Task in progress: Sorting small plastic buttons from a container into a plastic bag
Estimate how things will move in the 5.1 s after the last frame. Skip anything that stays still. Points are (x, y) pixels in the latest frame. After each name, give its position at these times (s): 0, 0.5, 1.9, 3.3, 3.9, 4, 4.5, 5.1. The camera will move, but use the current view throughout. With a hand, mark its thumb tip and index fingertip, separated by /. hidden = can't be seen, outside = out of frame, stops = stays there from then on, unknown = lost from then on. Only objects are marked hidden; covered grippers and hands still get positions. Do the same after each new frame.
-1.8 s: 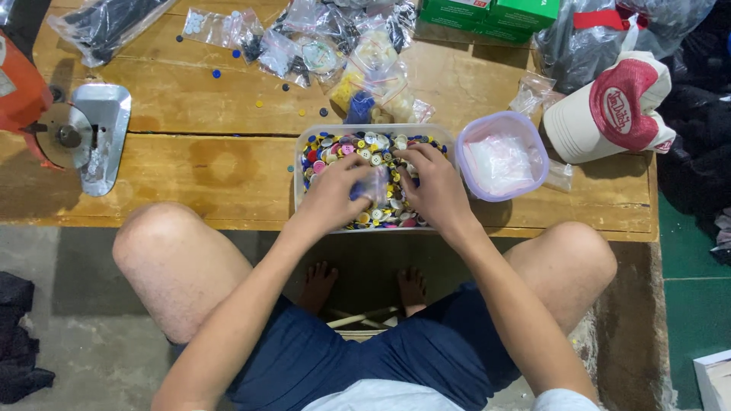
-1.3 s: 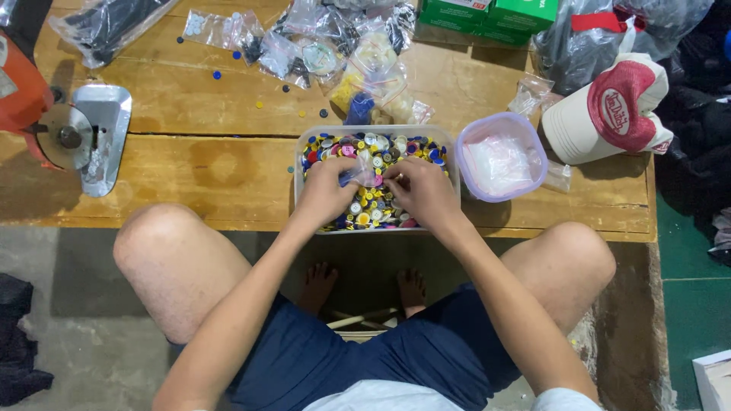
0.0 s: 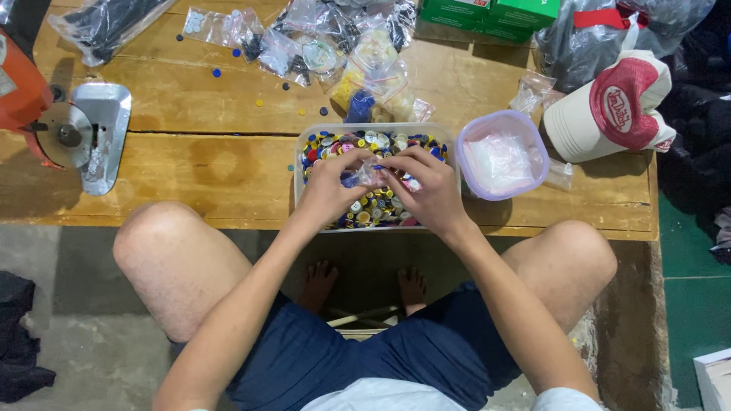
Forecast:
small clear plastic bag: (362, 176) (360, 180) (355, 166) (358, 164) (348, 160) (348, 158) (356, 167) (370, 178)
left hand: (379, 188)/(377, 158) (382, 187)/(382, 158) (372, 162)/(378, 147) (375, 167)/(383, 155) (363, 159)/(353, 157) (364, 159)/(356, 161) (372, 167)/(365, 164) (369, 186)/(382, 168)
right hand: (384, 168)/(377, 161) (379, 181)/(372, 177) (536, 152)/(525, 132) unknown

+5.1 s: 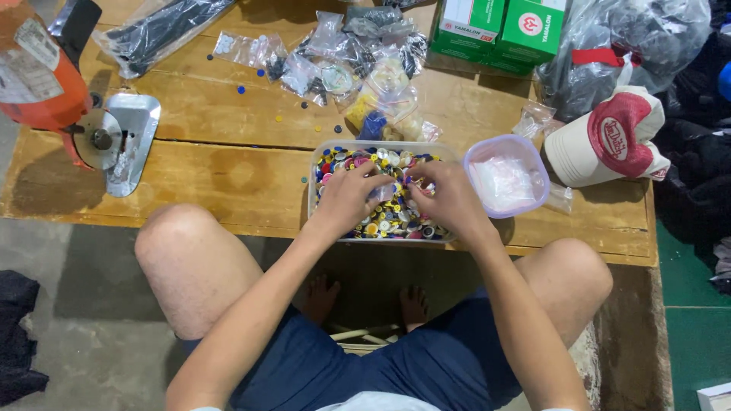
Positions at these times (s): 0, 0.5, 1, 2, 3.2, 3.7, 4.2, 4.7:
small clear plastic bag: (379, 192) (371, 185) (376, 195) (374, 194) (368, 189) (360, 182) (364, 190) (361, 183)
left hand: (378, 199)/(391, 183) (373, 192)/(381, 178) (369, 203)/(384, 186) (368, 202)/(384, 186) (372, 193)/(385, 184) (366, 186)/(373, 177) (367, 197)/(374, 187) (369, 191)/(375, 181)
right hand: (408, 186)/(404, 176) (419, 187)/(412, 181) (407, 197)/(406, 182) (407, 185)/(399, 177) (421, 179)/(410, 171) (404, 199)/(400, 194) (402, 194)/(400, 187) (403, 210)/(398, 203)

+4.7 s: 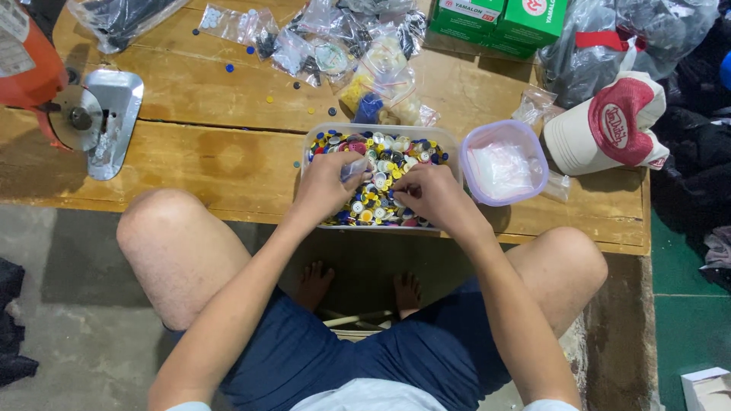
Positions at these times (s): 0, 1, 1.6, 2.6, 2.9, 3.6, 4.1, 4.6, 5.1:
small clear plastic bag: (355, 169) (355, 171) (354, 171) (367, 184) (357, 173) (373, 177) (367, 178) (341, 154) (352, 165)
blue button: hidden (407, 187) hidden hidden (403, 177) (419, 161) hidden hidden hidden
left hand: (363, 177)/(369, 166) (372, 176)/(376, 168) (373, 176)/(377, 167) (382, 181)/(387, 172) (371, 170)/(377, 161) (395, 190)/(382, 174) (389, 192)/(368, 186) (372, 149)/(361, 157) (369, 163)/(356, 169)
right hand: (398, 197)/(393, 190) (396, 192)/(390, 185) (395, 197)/(391, 185) (396, 162)/(376, 171) (406, 155)/(379, 163) (438, 139)/(402, 138) (409, 166)/(379, 131) (423, 164)/(421, 139) (408, 164)/(405, 171)

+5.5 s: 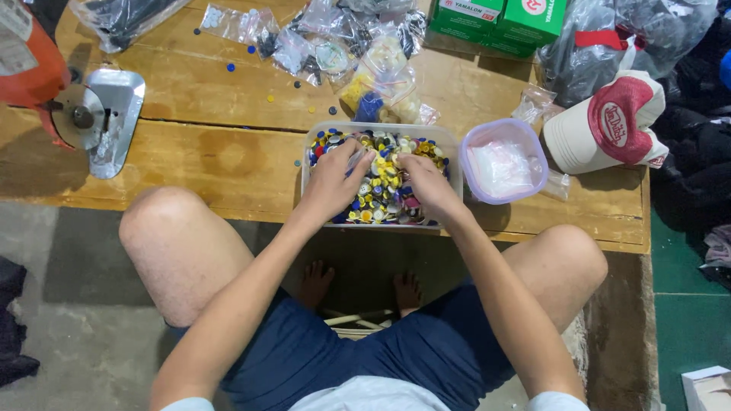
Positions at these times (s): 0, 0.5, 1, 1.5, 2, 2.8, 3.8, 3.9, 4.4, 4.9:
small clear plastic bag: (355, 161) (353, 156) (358, 166) (359, 167) (358, 166) (356, 166) (363, 178) (365, 182) stops
small bunch of blue buttons: hidden hidden hidden (382, 164) (381, 161) (385, 159) hidden hidden hidden (397, 168)
left hand: (371, 155)/(361, 165) (363, 148)/(364, 147) (371, 168)/(367, 160) (367, 170)/(368, 161) (370, 166)/(374, 159) (375, 164)/(379, 158) (377, 176)/(382, 174) (377, 179)/(382, 177) (380, 176)/(383, 175) (379, 179)/(387, 172)
right hand: (396, 155)/(395, 157) (390, 161)/(384, 163) (384, 166)/(379, 148) (384, 167)/(380, 154) (380, 170)/(377, 153) (381, 167)/(377, 151) (398, 183)/(386, 174) (397, 183)/(387, 175) (395, 189)/(386, 179) (403, 177)/(394, 165)

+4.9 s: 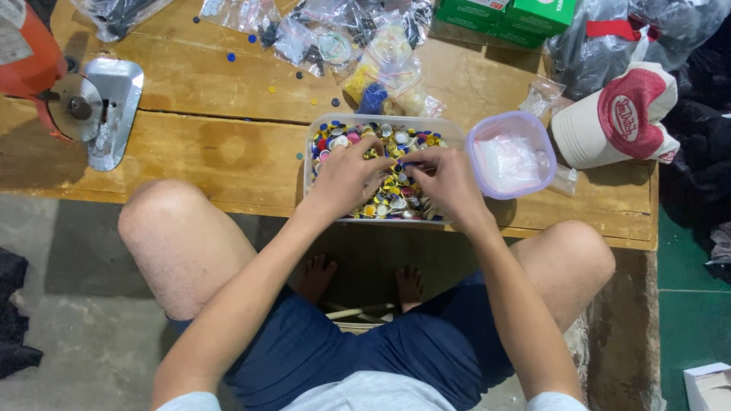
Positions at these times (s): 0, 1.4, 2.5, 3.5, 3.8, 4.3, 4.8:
small clear plastic bag: (372, 177) (371, 159) (366, 162) stops
left hand: (383, 173)/(391, 165) (385, 156)/(387, 151) (385, 159)/(391, 150) (381, 151)/(387, 144) stops
right hand: (408, 171)/(399, 159) (398, 158)/(392, 152) (403, 158)/(389, 145) (394, 158)/(391, 148) stops

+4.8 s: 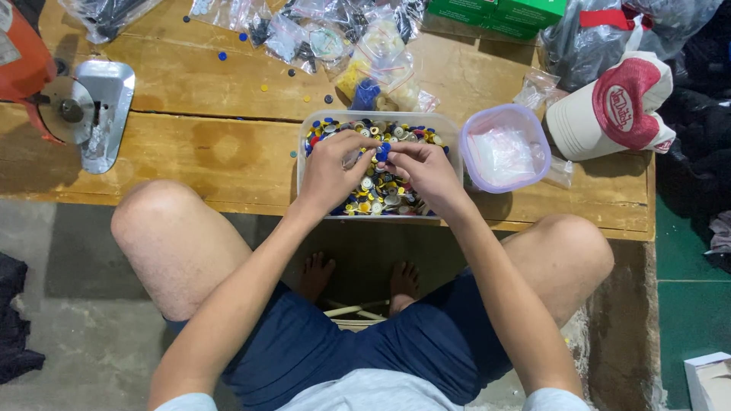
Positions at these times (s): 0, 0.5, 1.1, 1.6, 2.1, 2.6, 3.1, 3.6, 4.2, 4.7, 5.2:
small clear plastic bag: (353, 158) (351, 154) (349, 147) (359, 156) (363, 164) (366, 167) (363, 164) (360, 166) (356, 161) (356, 165) (375, 151)
small bunch of blue buttons: (384, 152) (386, 149) (391, 149) (404, 143) (381, 157) (373, 160) (367, 160) (365, 165) hidden hidden hidden
left hand: (372, 150)/(381, 142) (372, 147)/(382, 139) (370, 140)/(378, 131) (390, 168)/(378, 145) (387, 178)/(383, 125) (382, 174)/(386, 137) (372, 169)/(381, 127) (370, 170)/(382, 124) (384, 164)/(390, 131) (387, 174)/(391, 135) (387, 169)/(389, 135)
right hand: (388, 155)/(379, 145) (390, 154)/(382, 145) (397, 156)/(387, 149) (414, 154)/(397, 139) (394, 164)/(374, 149) (382, 167)/(365, 155) (377, 162)/(365, 143) (371, 158)/(364, 138) (363, 169)/(360, 149) (360, 167)/(361, 163) (398, 137)/(403, 134)

